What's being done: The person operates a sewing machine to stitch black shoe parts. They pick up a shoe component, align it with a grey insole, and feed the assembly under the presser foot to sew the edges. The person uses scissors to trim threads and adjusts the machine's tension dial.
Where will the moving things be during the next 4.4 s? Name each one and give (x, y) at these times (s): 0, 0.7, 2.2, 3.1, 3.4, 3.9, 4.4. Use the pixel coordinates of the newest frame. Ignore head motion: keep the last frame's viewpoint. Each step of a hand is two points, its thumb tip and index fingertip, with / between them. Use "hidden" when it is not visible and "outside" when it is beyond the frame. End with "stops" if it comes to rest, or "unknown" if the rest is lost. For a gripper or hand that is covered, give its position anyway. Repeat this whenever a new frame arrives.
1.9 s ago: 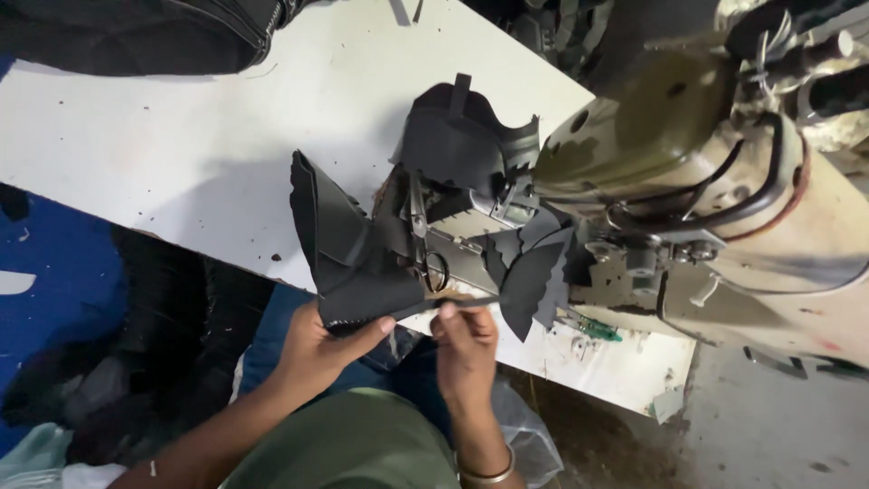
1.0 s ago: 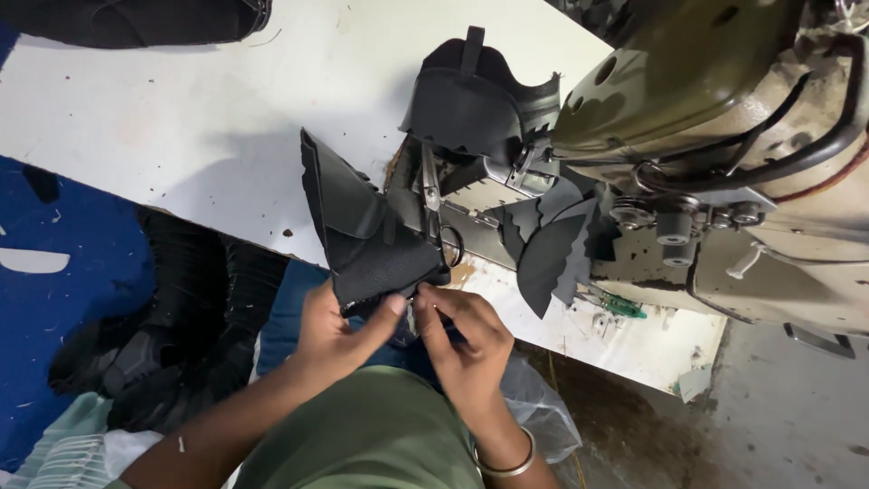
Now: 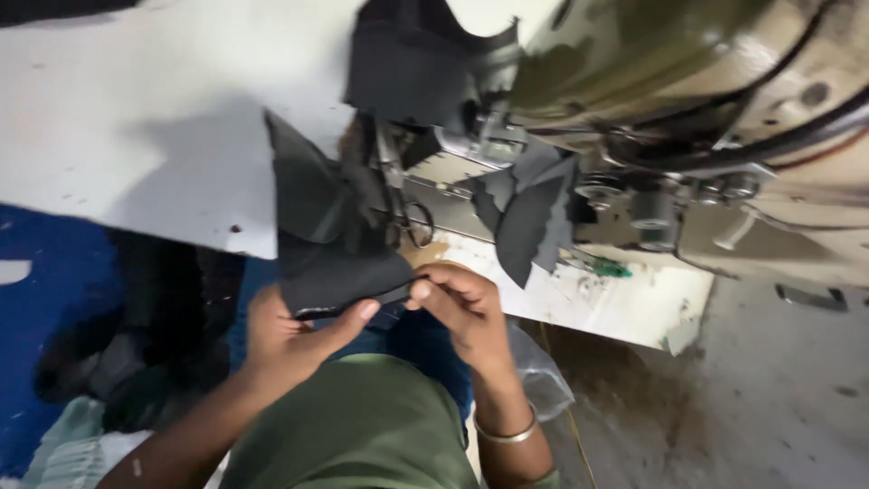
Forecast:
black shoe upper with heel tab: (326, 238) (312, 226) (328, 217) (319, 208) (332, 216) (329, 233) (336, 242)
grey scalloped heel piece: (530, 228) (553, 244) (348, 334) (358, 290) (356, 294) (327, 298) (331, 296)
left hand: (371, 311)/(374, 279) (352, 295)/(347, 261) (354, 331)/(346, 303) (366, 316)/(374, 296) (362, 324)/(368, 306) (328, 311)/(287, 250) (344, 334)/(330, 278)
right hand: (422, 288)/(416, 284) (571, 259)/(579, 256) (389, 320)/(435, 321) (405, 303)/(443, 305) (404, 321)/(389, 268) (368, 330)/(386, 254) (397, 320)/(402, 265)

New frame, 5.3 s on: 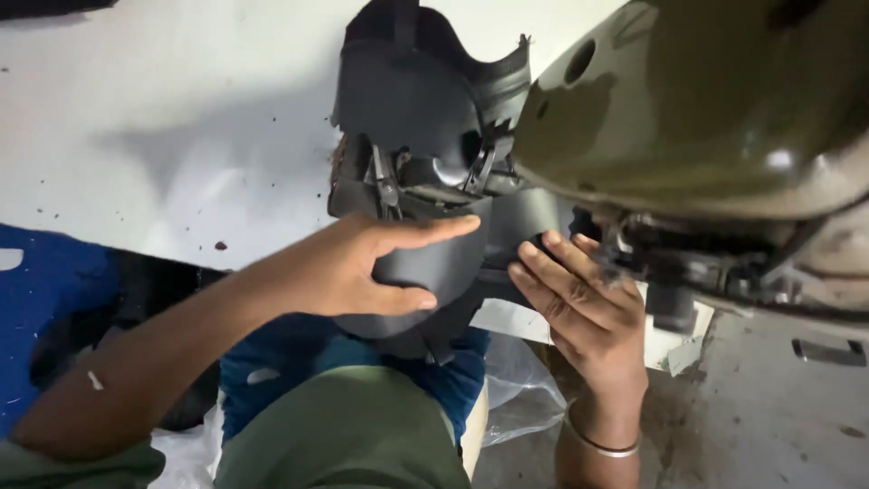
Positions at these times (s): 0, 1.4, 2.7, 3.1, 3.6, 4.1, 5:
black shoe upper with heel tab: (455, 265) (455, 245) (449, 234) (439, 230) (443, 223) (445, 197) (451, 186)
grey scalloped heel piece: (421, 265) (402, 236) (407, 219) (397, 212) (403, 206) (412, 188) (427, 184)
black shoe upper with stitched heel piece: (418, 92) (418, 92) (418, 92) (418, 92) (429, 77) (415, 57) (399, 70)
left hand: (428, 307)/(476, 219) (414, 269)/(462, 205) (421, 254)/(469, 186) (411, 248)/(473, 181) (415, 238)/(469, 188) (434, 213)/(452, 184) (465, 210)/(461, 146)
right hand: (529, 288)/(512, 267) (524, 252)/(515, 235) (515, 255)/(493, 192) (506, 255)/(488, 198) (519, 245)/(510, 190) (527, 196)/(537, 174) (490, 142)/(481, 103)

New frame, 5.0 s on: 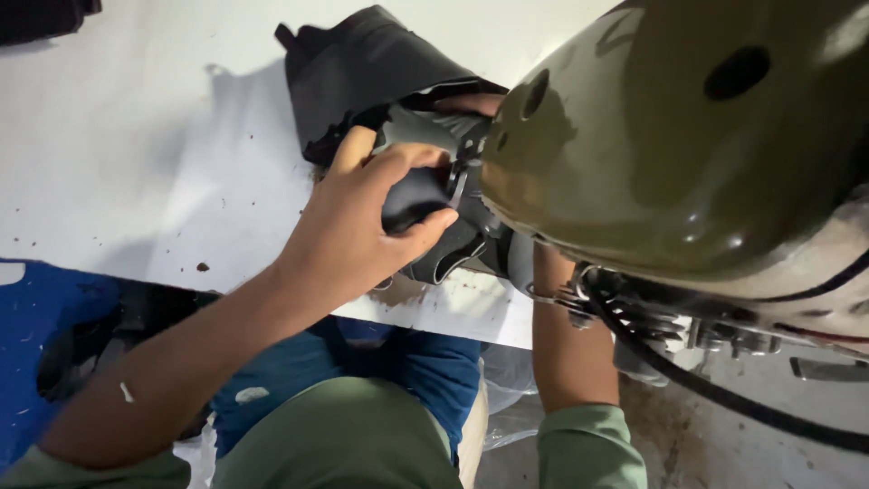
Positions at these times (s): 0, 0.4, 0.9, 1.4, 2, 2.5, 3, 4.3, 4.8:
black shoe upper with heel tab: (434, 190) (431, 173) (429, 181) (439, 163) (428, 124) (395, 110) (382, 105) stops
grey scalloped heel piece: (410, 190) (407, 166) (411, 181) (427, 156) (417, 117) (396, 110) (376, 114) stops
black shoe upper with stitched heel piece: (367, 75) (337, 58) (339, 70) (346, 65) (293, 96) (257, 127) (276, 130) hidden hidden
black-handled scissors: hidden (387, 270) (387, 270) (387, 270) (387, 270) (387, 270) (363, 257) (349, 226) (373, 237)
left hand: (443, 220)/(434, 154) (429, 200)/(418, 120) (421, 205)/(445, 124) (450, 177)/(448, 83) (445, 138)/(401, 53) (411, 174)/(354, 94) (271, 102)/(247, 23) (243, 10)/outside unknown
right hand: (467, 146)/(457, 105) (505, 160)/(521, 123) (430, 269)/(447, 277) (485, 236)/(500, 232) (536, 198)/(553, 169) (530, 171)/(565, 143) (398, 299)/(402, 261) (353, 259)/(372, 260) (371, 279)/(392, 277)

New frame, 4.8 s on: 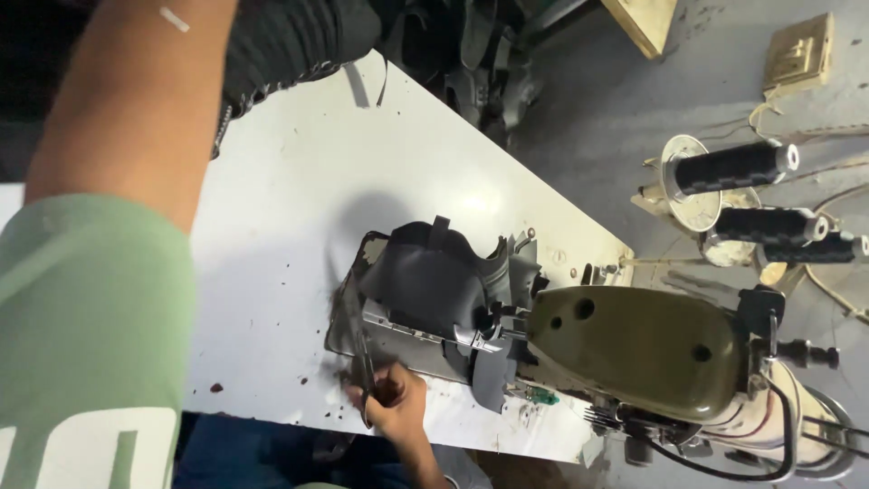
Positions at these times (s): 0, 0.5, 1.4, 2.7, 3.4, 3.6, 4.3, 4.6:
black-handled scissors: (363, 353) (353, 334) (356, 314) stops
stack of black shoe uppers: (86, 128) (85, 122) (18, 142) (59, 183) (81, 249) stops
black shoe upper with heel tab: hidden hidden hidden (296, 410) (315, 406) (309, 403) (331, 415) (361, 413)
black shoe upper: hidden hidden hidden (108, 325) (31, 300) outside hidden hidden
right hand: (353, 391)/(370, 390) (357, 374)/(370, 369) (370, 430)/(374, 425) (367, 462)/(366, 435) (392, 446)/(392, 426) (386, 449)/(387, 425) (401, 455)/(426, 416) (422, 456)/(454, 418)

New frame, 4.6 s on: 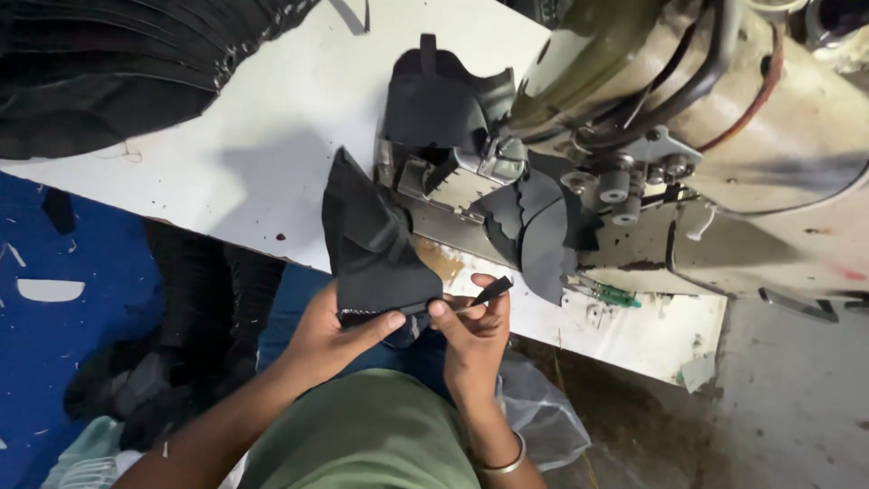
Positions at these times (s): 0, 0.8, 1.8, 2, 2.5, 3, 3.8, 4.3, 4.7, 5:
black shoe upper with heel tab: (372, 251) (371, 258) (362, 260) (361, 258) (342, 239) (352, 244) (361, 238) (355, 233) (343, 230) (337, 229)
grey scalloped heel piece: (546, 251) (546, 251) (546, 251) (546, 251) (553, 235) (561, 249) (510, 254) stops
left hand: (398, 319)/(404, 290) (400, 341)/(400, 286) (389, 329)/(392, 296) (388, 329)/(389, 301) (368, 321)/(362, 290) (376, 314)/(372, 281) (376, 304)/(372, 273) (377, 300)/(376, 271) (364, 304)/(357, 277) (358, 305)/(350, 275)
right hand: (439, 307)/(477, 278) (421, 325)/(453, 326) (437, 320)/(437, 312) (436, 320)/(435, 312) (528, 250)/(572, 242) (582, 295)/(587, 276) (575, 446)/(590, 406) (540, 447)/(558, 409) (573, 418)/(590, 385) (513, 266)/(561, 247)

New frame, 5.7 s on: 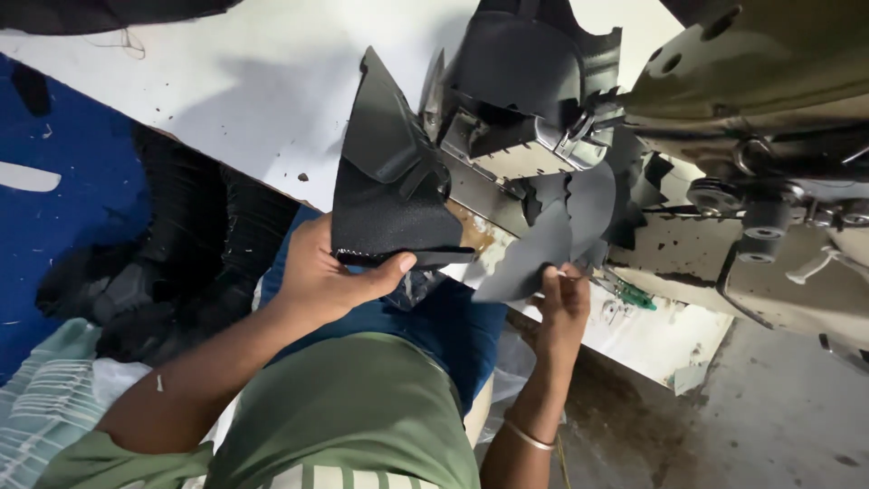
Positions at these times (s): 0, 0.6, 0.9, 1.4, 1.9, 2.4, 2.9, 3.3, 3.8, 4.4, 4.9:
black shoe upper with heel tab: (387, 177) (397, 184) (402, 175) (402, 182) (407, 176) (421, 203) (424, 210) (414, 225) (422, 267) (557, 202) (545, 184)
grey scalloped heel piece: (530, 258) (425, 312) (398, 287) (406, 291) (409, 252) (406, 264) (411, 259) (389, 261) (378, 275) (584, 153) (570, 119)
left hand: (408, 263)/(404, 228) (415, 282)/(408, 258) (400, 299)/(395, 259) (403, 283)/(412, 261) (435, 283)/(424, 276) (414, 289)/(414, 265) (411, 289)/(425, 264) (398, 296)/(404, 236) (380, 326)/(403, 247) (531, 218)/(584, 163) (525, 181)/(572, 148)
right hand: (549, 267)/(552, 263) (467, 321)/(475, 300) (439, 297)/(482, 306) (445, 290)/(488, 297) (460, 283)/(503, 302) (430, 294)/(453, 225) (425, 304)/(460, 242) (451, 279)/(473, 259) (485, 295)/(476, 258) (608, 225)/(603, 212) (595, 221)/(591, 190)

